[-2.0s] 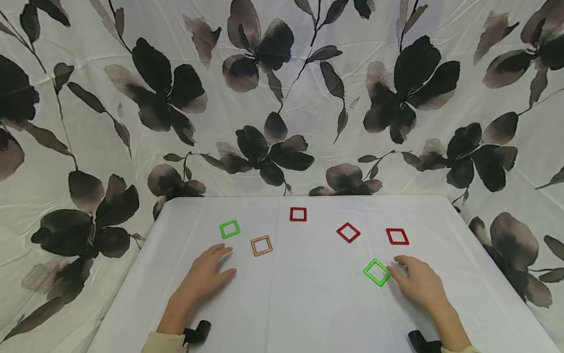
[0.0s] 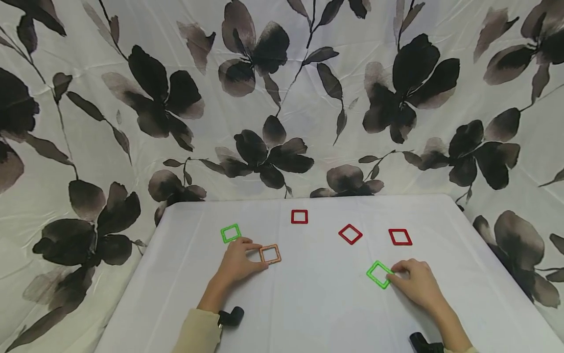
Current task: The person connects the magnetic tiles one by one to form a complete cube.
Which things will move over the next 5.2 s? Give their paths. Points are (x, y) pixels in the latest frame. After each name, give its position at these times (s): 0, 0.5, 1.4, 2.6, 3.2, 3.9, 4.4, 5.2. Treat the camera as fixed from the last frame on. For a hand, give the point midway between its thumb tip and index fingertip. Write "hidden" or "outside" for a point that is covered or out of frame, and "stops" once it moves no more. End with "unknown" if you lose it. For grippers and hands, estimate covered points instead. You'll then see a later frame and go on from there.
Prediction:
orange square magnetic tile: (270, 255) (284, 256) (303, 262) (303, 267) stops
green square magnetic tile: (380, 275) (380, 275) (380, 275) (375, 274) (368, 269) (358, 260) (333, 247) (311, 248)
left hand: (257, 255) (271, 256) (289, 260) (289, 265) stops
right hand: (379, 272) (378, 271) (378, 271) (375, 271) (366, 262) (356, 253) (329, 240) (308, 242)

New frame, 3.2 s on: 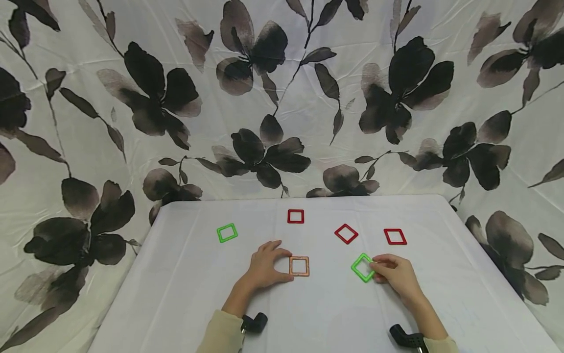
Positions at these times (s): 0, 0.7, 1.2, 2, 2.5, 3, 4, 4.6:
green square magnetic tile: (364, 268) (354, 259) (329, 246) (308, 247) (301, 249) stops
right hand: (362, 261) (352, 252) (326, 240) (304, 241) (297, 244) stops

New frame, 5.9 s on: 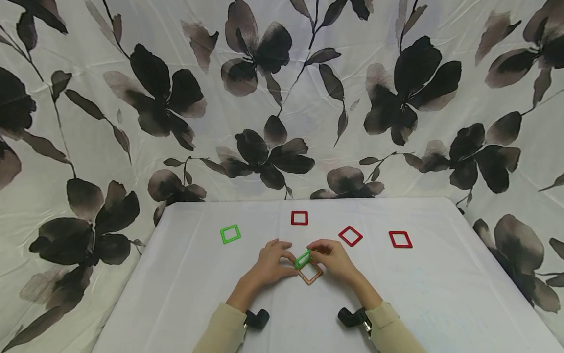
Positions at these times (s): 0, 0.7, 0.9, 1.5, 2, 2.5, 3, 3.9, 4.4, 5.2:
right hand: (301, 250) (307, 250) (310, 253) (309, 263) stops

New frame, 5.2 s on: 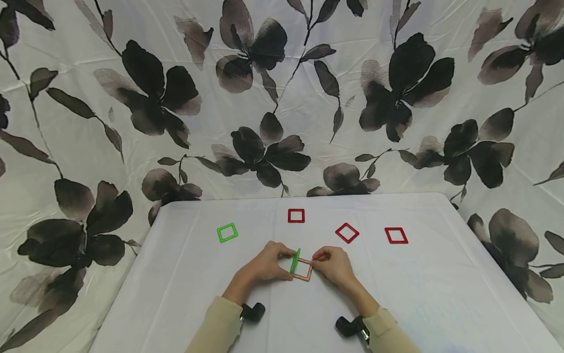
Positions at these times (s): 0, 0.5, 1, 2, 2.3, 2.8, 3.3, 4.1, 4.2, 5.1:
right hand: (304, 260) (304, 260) (305, 261) (304, 261) (304, 261) (304, 261) (304, 261) (336, 236) (338, 237) (342, 234)

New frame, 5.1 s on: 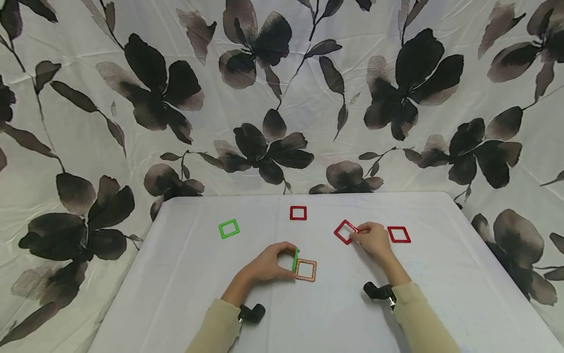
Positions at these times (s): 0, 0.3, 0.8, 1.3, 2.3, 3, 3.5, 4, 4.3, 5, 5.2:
red square magnetic tile: (346, 232) (334, 238) (318, 249) (312, 253) (308, 256) stops
right hand: (344, 232) (332, 234) (316, 246) (310, 250) (306, 253) (306, 253) (335, 241) (392, 231) (402, 235) (400, 240) (398, 238)

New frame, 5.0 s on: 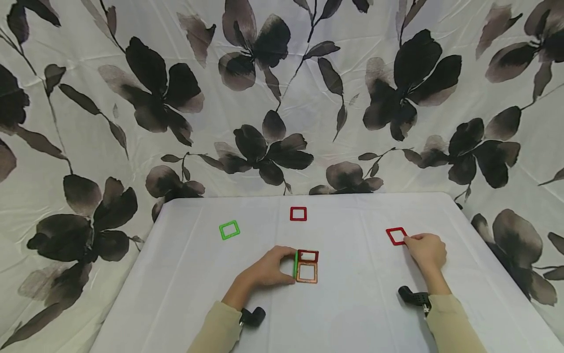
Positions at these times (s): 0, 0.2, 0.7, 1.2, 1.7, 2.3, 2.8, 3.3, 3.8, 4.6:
green square magnetic tile: (296, 264) (297, 265) (297, 268) (297, 268) (298, 271) (299, 274) stops
red square magnetic tile: (397, 236) (396, 235) (382, 236) (371, 240) (362, 242) (351, 245) (334, 250) (328, 257) (323, 255) (315, 258)
left hand: (290, 267) (291, 267) (289, 259) (288, 250) (288, 255) (288, 260) stops
right hand: (400, 240) (398, 238) (381, 233) (370, 237) (361, 239) (349, 242) (333, 249) (326, 254) (320, 254) (313, 256)

